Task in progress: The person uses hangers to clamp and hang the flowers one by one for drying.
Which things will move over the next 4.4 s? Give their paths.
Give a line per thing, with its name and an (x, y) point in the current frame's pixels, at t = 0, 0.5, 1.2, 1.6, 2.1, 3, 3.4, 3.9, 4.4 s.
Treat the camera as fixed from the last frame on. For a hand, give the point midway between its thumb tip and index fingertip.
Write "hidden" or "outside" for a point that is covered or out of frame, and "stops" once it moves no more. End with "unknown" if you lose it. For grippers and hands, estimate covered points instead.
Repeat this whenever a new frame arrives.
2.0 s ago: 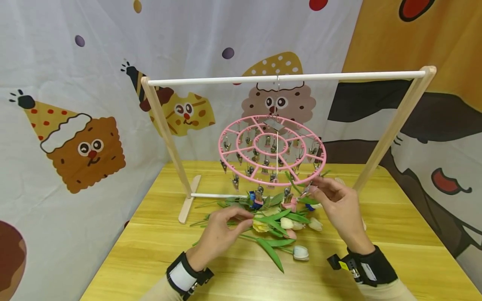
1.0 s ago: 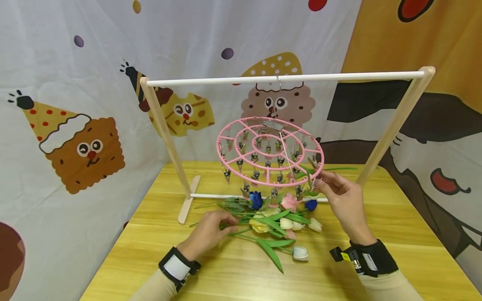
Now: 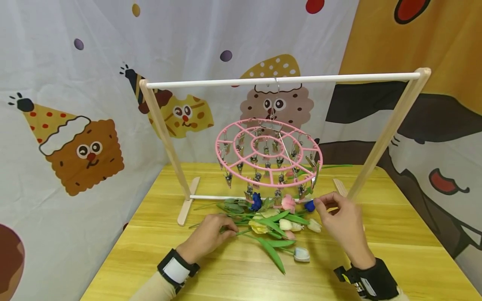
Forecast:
pale blue tulip: (273, 244) (275, 234) (273, 226) (272, 223) (273, 222) (284, 221) (285, 220) stops
left hand: (239, 235) (246, 230) (251, 226) (249, 220) (253, 220) (255, 217) (257, 215) (261, 215) (262, 212)
right hand: (319, 204) (284, 230) (281, 233) (282, 229) (280, 227) (317, 186) (312, 184) (307, 188) (300, 195)

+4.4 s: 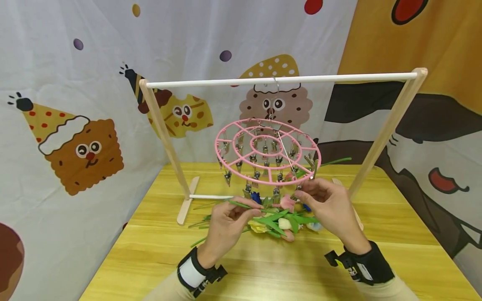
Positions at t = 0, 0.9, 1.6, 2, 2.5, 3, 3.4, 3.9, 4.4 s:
pale blue tulip: (283, 215) (280, 209) (283, 207) (284, 206) (285, 205) (285, 204) (286, 203) (293, 203) (299, 201)
left hand: (261, 211) (262, 206) (268, 202) (270, 201) (271, 202) (272, 201) (270, 203) (268, 212) (263, 219)

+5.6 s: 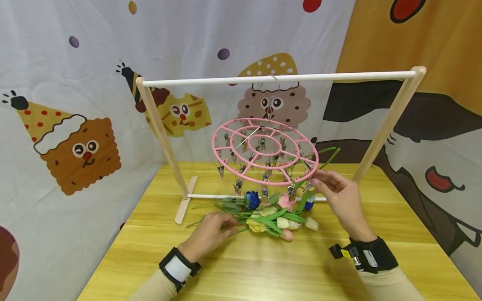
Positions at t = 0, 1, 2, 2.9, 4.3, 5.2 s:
pale blue tulip: (304, 191) (301, 180) stops
cream white tulip: (287, 217) (287, 217) (287, 217) (276, 208) (274, 214) (277, 212)
left hand: (239, 230) (237, 235) (239, 211) (242, 211) (254, 210) (253, 205)
right hand: (315, 178) (320, 172) (310, 199) (288, 210) (285, 216) (304, 185)

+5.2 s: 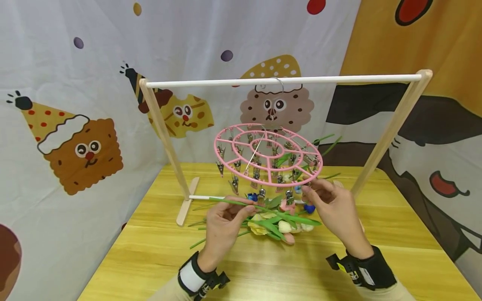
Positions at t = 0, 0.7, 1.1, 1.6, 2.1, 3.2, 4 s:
cream white tulip: (280, 215) (283, 212) (281, 211) (282, 208) (283, 207) (291, 204) (300, 197)
left hand: (255, 207) (264, 207) (265, 207) (266, 206) (268, 204) (267, 212) (254, 220)
right hand: (307, 188) (299, 194) (294, 196) (294, 199) (293, 200) (299, 194) (310, 187)

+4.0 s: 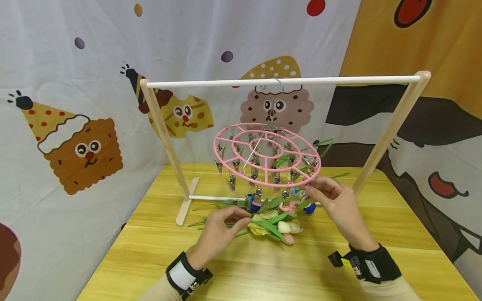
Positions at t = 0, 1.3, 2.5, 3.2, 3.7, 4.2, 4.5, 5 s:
cream white tulip: (300, 197) (302, 186) (300, 187) hidden hidden hidden hidden hidden
pink rose with green stem: (288, 207) (288, 207) (289, 200) (315, 217) (320, 220) (325, 217) (321, 217) hidden
left hand: (254, 220) (241, 219) (241, 216) (254, 222) (252, 223) (218, 199) (232, 207) (254, 214)
right hand: (310, 187) (317, 180) (293, 215) (275, 224) (278, 226) stops

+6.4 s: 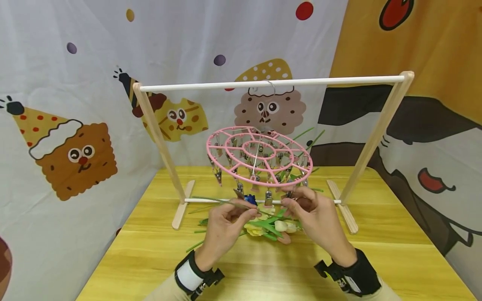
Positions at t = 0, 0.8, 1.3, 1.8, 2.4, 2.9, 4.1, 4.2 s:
left hand: (258, 211) (259, 210) (263, 208) (265, 206) (266, 206) (265, 210) (243, 220) (241, 221)
right hand: (287, 200) (282, 201) (280, 200) (278, 200) (280, 198) (287, 197) (302, 188) (303, 187)

